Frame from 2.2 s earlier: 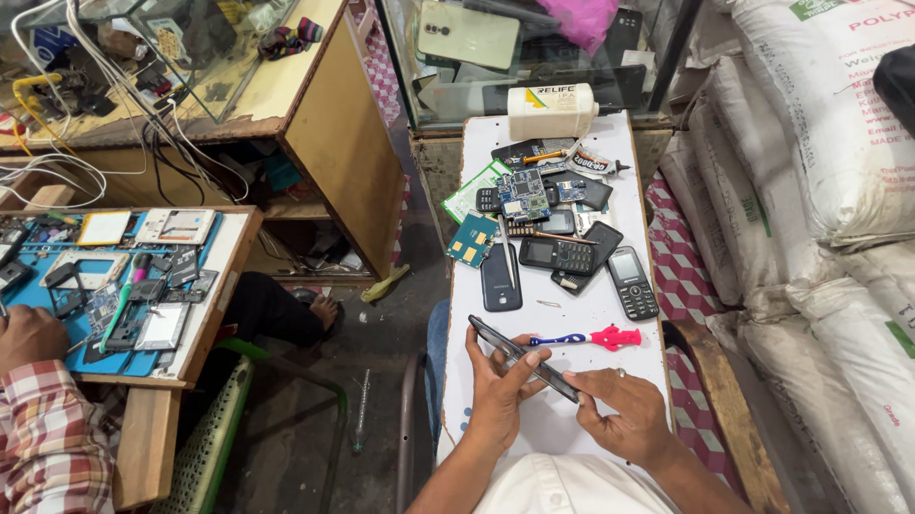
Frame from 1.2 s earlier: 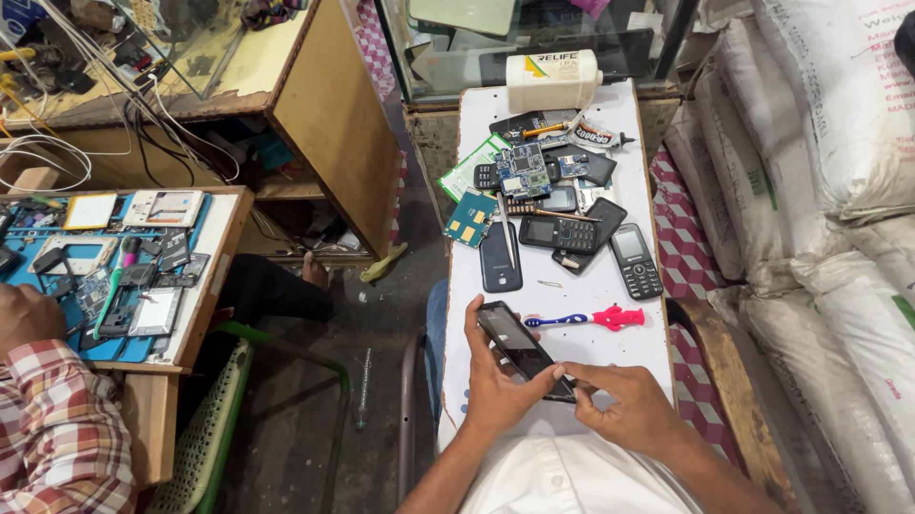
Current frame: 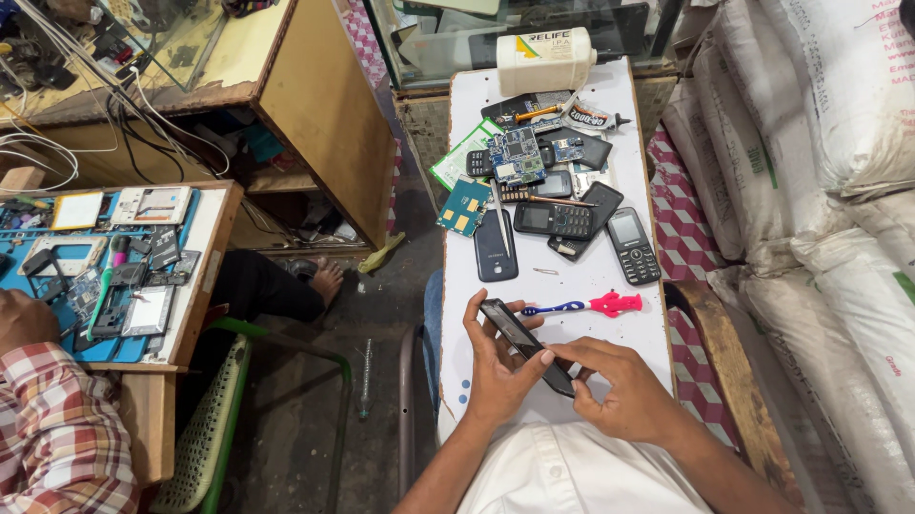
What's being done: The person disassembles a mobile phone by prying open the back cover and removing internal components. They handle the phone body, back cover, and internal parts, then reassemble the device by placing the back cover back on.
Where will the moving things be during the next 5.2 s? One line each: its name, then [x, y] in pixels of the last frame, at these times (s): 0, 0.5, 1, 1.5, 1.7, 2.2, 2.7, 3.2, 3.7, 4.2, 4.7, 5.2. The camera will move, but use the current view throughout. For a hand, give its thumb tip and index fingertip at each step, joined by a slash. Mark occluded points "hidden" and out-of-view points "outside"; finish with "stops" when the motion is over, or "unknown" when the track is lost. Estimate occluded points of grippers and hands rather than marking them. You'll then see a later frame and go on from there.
smartphone body with exposed internals: [526, 346] [527, 345] [530, 340] [529, 338] [533, 343] [538, 352] [546, 357] [552, 352] [557, 342] [567, 340] [571, 338] [575, 337]
black phone back cover frame: [526, 346] [527, 345] [530, 340] [530, 338] [535, 343] [539, 351] [547, 357] [553, 352] [558, 342] [568, 340] [573, 336] [576, 334]
left hand: [548, 354]/[483, 291] [558, 359]/[489, 295] [557, 370]/[493, 293] [575, 378]/[497, 291] [574, 383]/[494, 292] [571, 388]/[492, 299] [584, 394]/[502, 300] [587, 391]/[515, 295] [586, 390]/[525, 294] [590, 393]/[546, 291] [579, 386]/[566, 297] [580, 376]/[567, 292]
right hand: [580, 387]/[551, 345] [571, 376]/[556, 353] [569, 360]/[554, 331] [564, 353]/[554, 327] [558, 346]/[541, 308] [552, 336]/[533, 299] [554, 324]/[535, 302] [568, 319]/[551, 299] [584, 314]/[573, 303] [602, 318]/[590, 308] [615, 325]/[590, 303] [608, 328]/[580, 302]

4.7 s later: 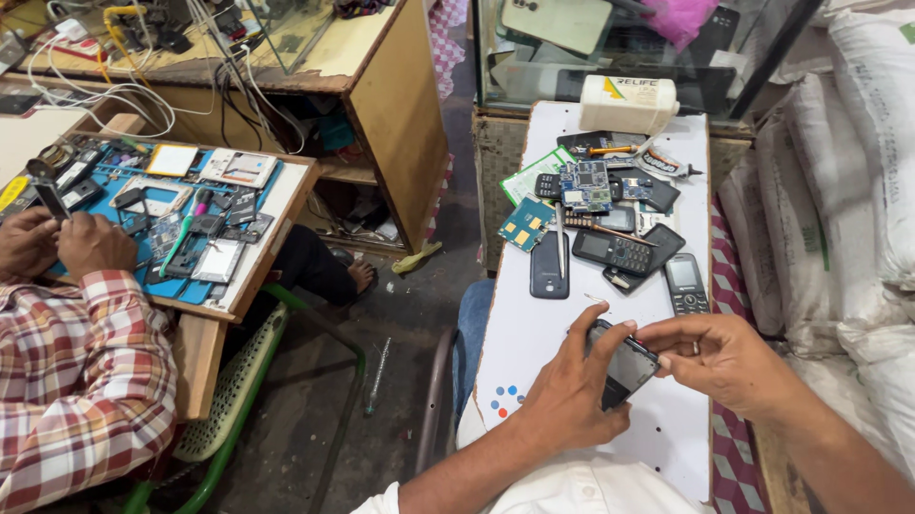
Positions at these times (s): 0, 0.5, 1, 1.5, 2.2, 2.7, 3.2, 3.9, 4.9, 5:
smartphone body with exposed internals: [620, 366] [625, 365] [635, 369] [626, 358] [589, 350] [564, 358] [562, 360] [556, 356] [561, 365] [561, 366]
black phone back cover frame: [622, 364] [627, 362] [638, 365] [633, 354] [591, 348] [564, 357] [571, 354] [638, 309] [660, 309] [659, 309]
left hand: [622, 414]/[627, 322] [623, 405]/[629, 317] [632, 403]/[638, 321] [622, 377]/[600, 317] [530, 319]/[542, 298] [512, 315]/[542, 287] [518, 313]/[555, 288] [502, 317]/[560, 285] [532, 340]/[572, 296] [531, 341]/[571, 296]
right hand: [665, 363]/[641, 337] [659, 364]/[633, 334] [662, 361]/[624, 330] [623, 377]/[614, 323] [623, 388]/[624, 365] [576, 440]/[568, 393] [583, 427]/[582, 394] [704, 362]/[683, 343] [727, 347]/[705, 333] [725, 348]/[703, 333]

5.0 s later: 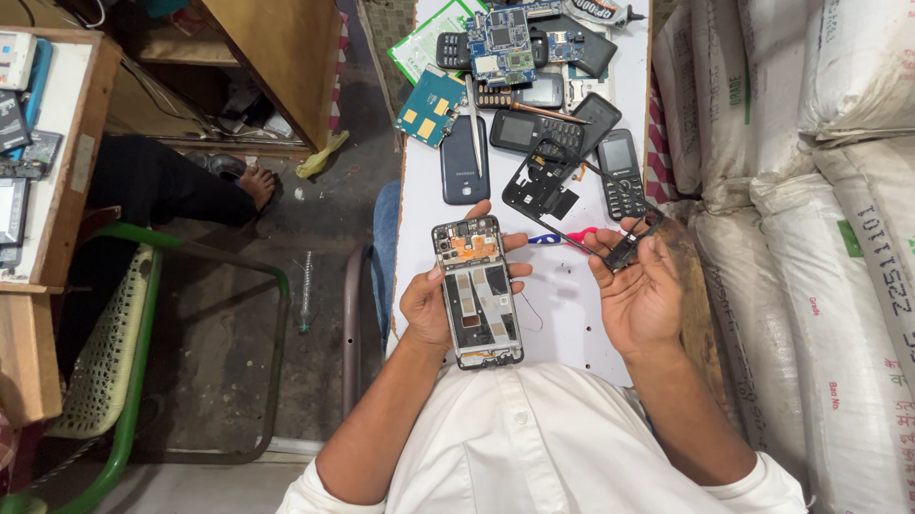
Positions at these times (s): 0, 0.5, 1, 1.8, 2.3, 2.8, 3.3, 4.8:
smartphone body with exposed internals: [478, 293] [470, 290] [474, 278] [549, 293] [568, 308] [559, 313] [556, 321] [550, 333]
black phone back cover frame: [583, 204] [630, 239] [567, 302] [574, 294] stops
left hand: [438, 273]/[483, 202] [434, 274]/[474, 195] [468, 253]/[479, 223] [487, 310]/[494, 277] [525, 342]/[534, 308] [509, 341]/[527, 308] [519, 354]/[533, 316] [512, 342]/[529, 322]
right hand: [652, 238]/[630, 224] [714, 252]/[690, 241] [617, 279]/[616, 254] [615, 260]/[610, 241] [617, 251]/[610, 236] [605, 254]/[594, 240] [567, 294]/[542, 273] [555, 304]/[539, 306]

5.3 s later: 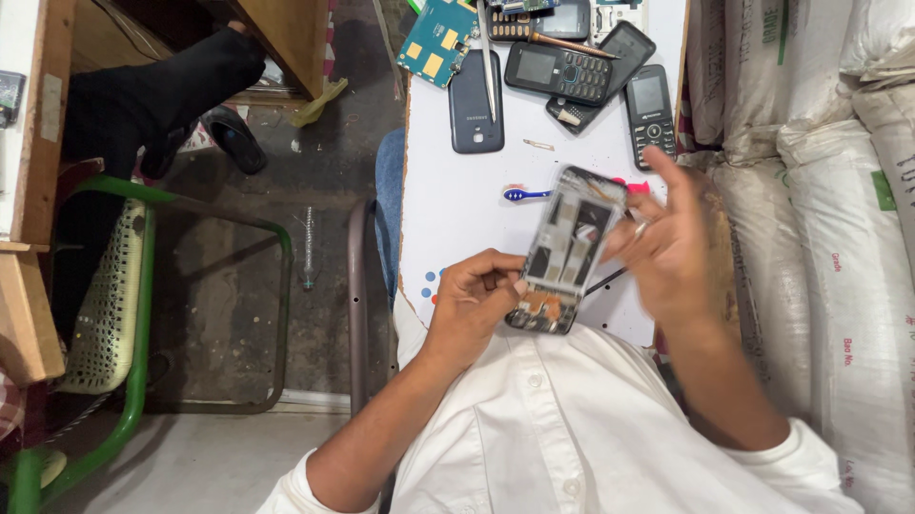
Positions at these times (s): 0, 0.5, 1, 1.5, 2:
left hand: [524, 285]/[533, 267] [534, 285]/[536, 265] [530, 283]/[533, 272] [528, 285]/[531, 276] [527, 294]/[514, 253]
right hand: [602, 236]/[648, 153] [544, 281]/[561, 216] [543, 290]/[556, 212] [542, 294]/[555, 216] [537, 303]/[550, 229]

